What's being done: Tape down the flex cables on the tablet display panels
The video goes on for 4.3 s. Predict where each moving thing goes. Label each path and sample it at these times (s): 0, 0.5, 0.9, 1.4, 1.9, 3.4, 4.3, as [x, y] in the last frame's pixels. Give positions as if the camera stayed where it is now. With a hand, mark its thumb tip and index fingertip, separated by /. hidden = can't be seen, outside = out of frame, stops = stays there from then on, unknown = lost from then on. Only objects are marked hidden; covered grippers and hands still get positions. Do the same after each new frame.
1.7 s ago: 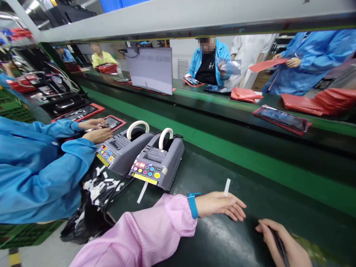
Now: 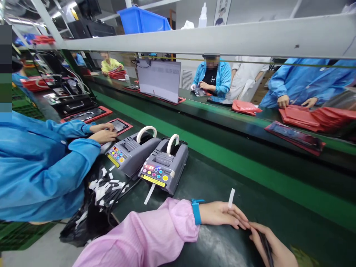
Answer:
black tweezers: [267, 248] [279, 248] [296, 228] [294, 228] [289, 227] [286, 226] [275, 246]
white tape strip: [231, 197] [234, 198] [237, 191] [235, 200] [234, 183] [235, 184] [229, 186]
left hand: [245, 225]/[247, 224] [247, 229]/[246, 223] [248, 218]/[252, 213] [242, 225]/[252, 217] [250, 206]/[243, 200] [247, 203]/[242, 205] [245, 212]/[243, 207]
right hand: [249, 235]/[247, 228] [248, 221]/[257, 232] [269, 214]/[273, 220] [264, 215]/[272, 220] [264, 212]/[267, 214] [264, 208]/[265, 209] [260, 227]/[256, 220]

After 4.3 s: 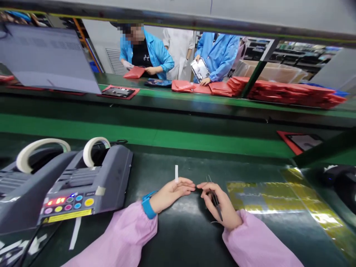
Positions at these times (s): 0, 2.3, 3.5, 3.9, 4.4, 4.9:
black tweezers: [216, 203] hidden [256, 151] [270, 149] [230, 151] [239, 155]
tablet display panel on red bubble bag: [301, 141] [301, 141] [272, 136] [264, 137] [230, 137] [215, 157]
white tape strip: [176, 174] [183, 185] [181, 174] [182, 171] [190, 156] [177, 154]
left hand: [191, 191]/[192, 185] [191, 209]/[195, 207] [191, 191]/[194, 192] [192, 187]/[195, 189] [208, 164]/[203, 153] [200, 151]/[191, 147]

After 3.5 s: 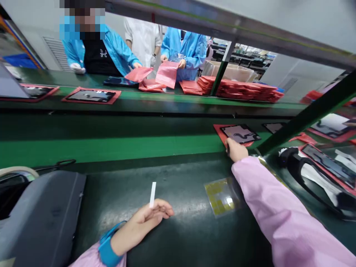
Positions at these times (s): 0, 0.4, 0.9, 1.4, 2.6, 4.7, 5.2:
black tweezers: [228, 148] [239, 144] [206, 153] [214, 157] [239, 238] outside outside
tablet display panel on red bubble bag: [239, 134] [233, 134] [202, 141] [189, 168] [173, 216] [179, 208] [179, 208]
white tape strip: [153, 194] [153, 191] [163, 168] [147, 168] hidden outside outside
left hand: [165, 215]/[171, 213] [166, 210]/[171, 208] [183, 175]/[178, 161] [173, 161]/[163, 157] [164, 261]/[182, 252] [174, 256]/[196, 249] [174, 258]/[195, 261]
right hand: [229, 149]/[224, 146] [241, 144]/[235, 141] [203, 148]/[202, 150] [204, 159]/[213, 154] [225, 226]/[220, 222] outside outside

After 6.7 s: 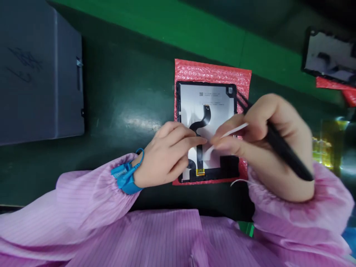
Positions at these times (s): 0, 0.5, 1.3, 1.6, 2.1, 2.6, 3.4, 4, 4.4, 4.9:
black tweezers: [276, 139] [218, 129] [272, 95] [297, 97] [299, 59] [292, 64] [254, 151] [304, 154] [301, 152] [294, 164]
tablet display panel on red bubble bag: [207, 130] [207, 130] [209, 130] [207, 83] hidden hidden hidden hidden hidden hidden
tablet display panel on red bubble bag: [332, 58] [332, 58] [332, 58] [332, 58] [314, 28] [233, 45] [204, 119] [201, 120] stops
white tape strip: [227, 136] [181, 132] hidden hidden hidden hidden hidden hidden hidden hidden
left hand: [184, 149]/[201, 146] [168, 136]/[184, 135] [197, 186]/[220, 175] [194, 142]/[214, 128] [239, 37]/[233, 37] [220, 54]/[217, 47] [155, 8]/[172, 31] [186, 176]/[204, 147] [183, 172]/[204, 144] [183, 176]/[203, 144]
right hand: [214, 142]/[261, 144] [188, 135]/[212, 131] [249, 89]/[266, 88] [290, 95]/[298, 93] [296, 62]/[288, 62] [258, 63]/[285, 61] [238, 140]/[244, 147] [296, 142]/[290, 143] [291, 139]/[288, 147] [289, 154]/[285, 162]

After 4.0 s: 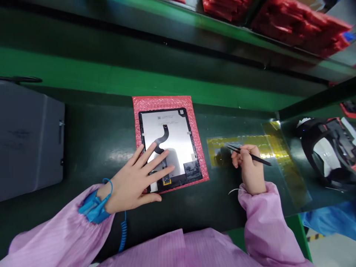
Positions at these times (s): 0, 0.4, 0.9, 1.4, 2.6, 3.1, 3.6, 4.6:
black tweezers: [250, 156] [248, 154] [242, 165] [199, 192] [199, 193] [212, 187] [211, 189] [166, 141]
white tape strip: outside outside outside outside outside outside [43, 200] [153, 152]
left hand: [165, 200]/[175, 168] [163, 197]/[175, 166] [163, 200]/[173, 166] [157, 194]/[171, 175] [157, 193]/[169, 188] [118, 216]/[131, 182] unknown
right hand: [241, 148]/[240, 149] [237, 146]/[242, 152] [235, 159]/[238, 165] [189, 186]/[194, 193] [185, 187]/[191, 192] [204, 178]/[205, 187] [208, 183]/[203, 183] [144, 150]/[168, 146]

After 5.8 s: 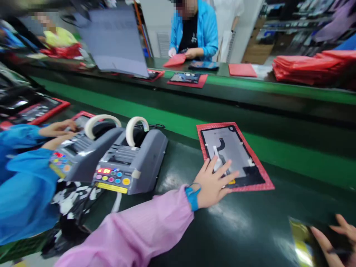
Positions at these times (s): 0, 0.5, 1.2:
tablet display panel on red bubble bag: [231, 156] [215, 118] [215, 118]
left hand: [231, 193]/[238, 174] [262, 164]/[261, 142] [268, 232]/[283, 218]

